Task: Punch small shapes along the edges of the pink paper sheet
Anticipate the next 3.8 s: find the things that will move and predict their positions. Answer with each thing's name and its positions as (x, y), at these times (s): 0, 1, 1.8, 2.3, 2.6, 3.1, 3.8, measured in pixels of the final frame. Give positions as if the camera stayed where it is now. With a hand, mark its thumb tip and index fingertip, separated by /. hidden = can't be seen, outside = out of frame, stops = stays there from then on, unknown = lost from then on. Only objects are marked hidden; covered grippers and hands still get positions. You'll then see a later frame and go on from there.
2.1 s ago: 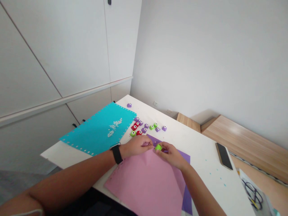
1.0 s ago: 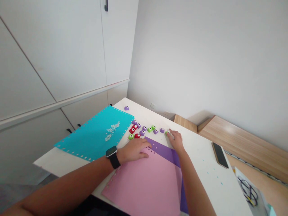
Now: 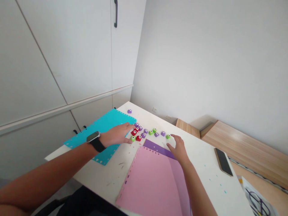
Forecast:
green craft punch: (168, 137) (152, 132) (159, 134) (163, 135) stops
bunch of small colorful craft punches: (143, 133) (146, 133) (152, 132) (155, 133) (155, 133) (158, 131) (152, 130)
left hand: (132, 142)/(136, 128) (146, 141)/(148, 129) (152, 138)/(154, 128) (153, 140)/(158, 130) (154, 137)/(157, 130) (158, 135)/(161, 129) (139, 128)/(141, 126)
right hand: (168, 144)/(170, 135) (151, 134)/(152, 128) (164, 129)/(162, 126) (201, 163)/(204, 156) (180, 147)/(180, 139) (166, 141)/(168, 134) (181, 152)/(183, 146)

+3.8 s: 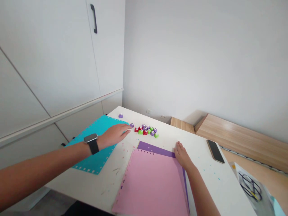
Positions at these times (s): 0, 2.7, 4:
pink paper sheet: (152, 183) hidden (168, 143)
purple paper sheet: (157, 149) hidden (165, 142)
left hand: (131, 131)/(133, 129) (129, 174)/(131, 156) (145, 181)/(147, 158)

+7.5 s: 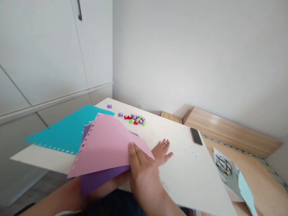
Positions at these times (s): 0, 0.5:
pink paper sheet: (108, 147) (107, 158)
purple paper sheet: (101, 179) (89, 202)
left hand: (172, 154)/(169, 143) (160, 169)/(159, 149)
right hand: (135, 162)/(130, 143) (129, 177)/(124, 157)

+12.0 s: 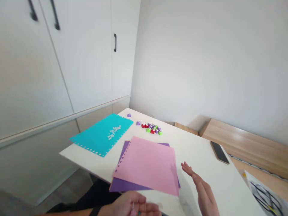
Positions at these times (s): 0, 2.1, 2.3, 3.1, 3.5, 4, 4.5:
pink paper sheet: (148, 164) (161, 154) (166, 152) (143, 150) (141, 148) (142, 154) (141, 155)
purple paper sheet: (125, 184) (126, 159) (127, 159) (114, 140) stops
green craft punch: (160, 133) (160, 133) (160, 133) (160, 133) (160, 134) (158, 133) (155, 138)
right hand: (193, 176)/(184, 168) (177, 147)/(177, 149) (186, 146)/(187, 151) (161, 134)/(163, 130) (159, 135)/(159, 132) (158, 135)/(157, 131) (156, 141)/(153, 136)

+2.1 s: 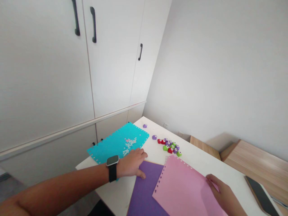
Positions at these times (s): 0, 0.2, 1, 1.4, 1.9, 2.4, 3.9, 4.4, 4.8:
pink paper sheet: (187, 189) (195, 191) (167, 184) (163, 178) (164, 187) (163, 189) stops
purple paper sheet: (146, 192) (147, 193) (143, 183) stops
green craft punch: (179, 154) (179, 154) (179, 154) (179, 153) (179, 154) (176, 161) stops
left hand: (147, 181)/(148, 160) (148, 174)/(148, 159) (162, 163)/(162, 160) (154, 161)/(162, 154) (164, 164)/(164, 162) (164, 162)/(165, 163) (167, 156)/(165, 157) stops
right hand: (205, 181)/(204, 182) (222, 186)/(222, 192) (182, 156)/(183, 151) (178, 155)/(178, 151) (179, 157)/(177, 151) (178, 166)/(174, 158) (176, 166)/(174, 158) (177, 166)/(173, 158) (174, 167)/(173, 159)

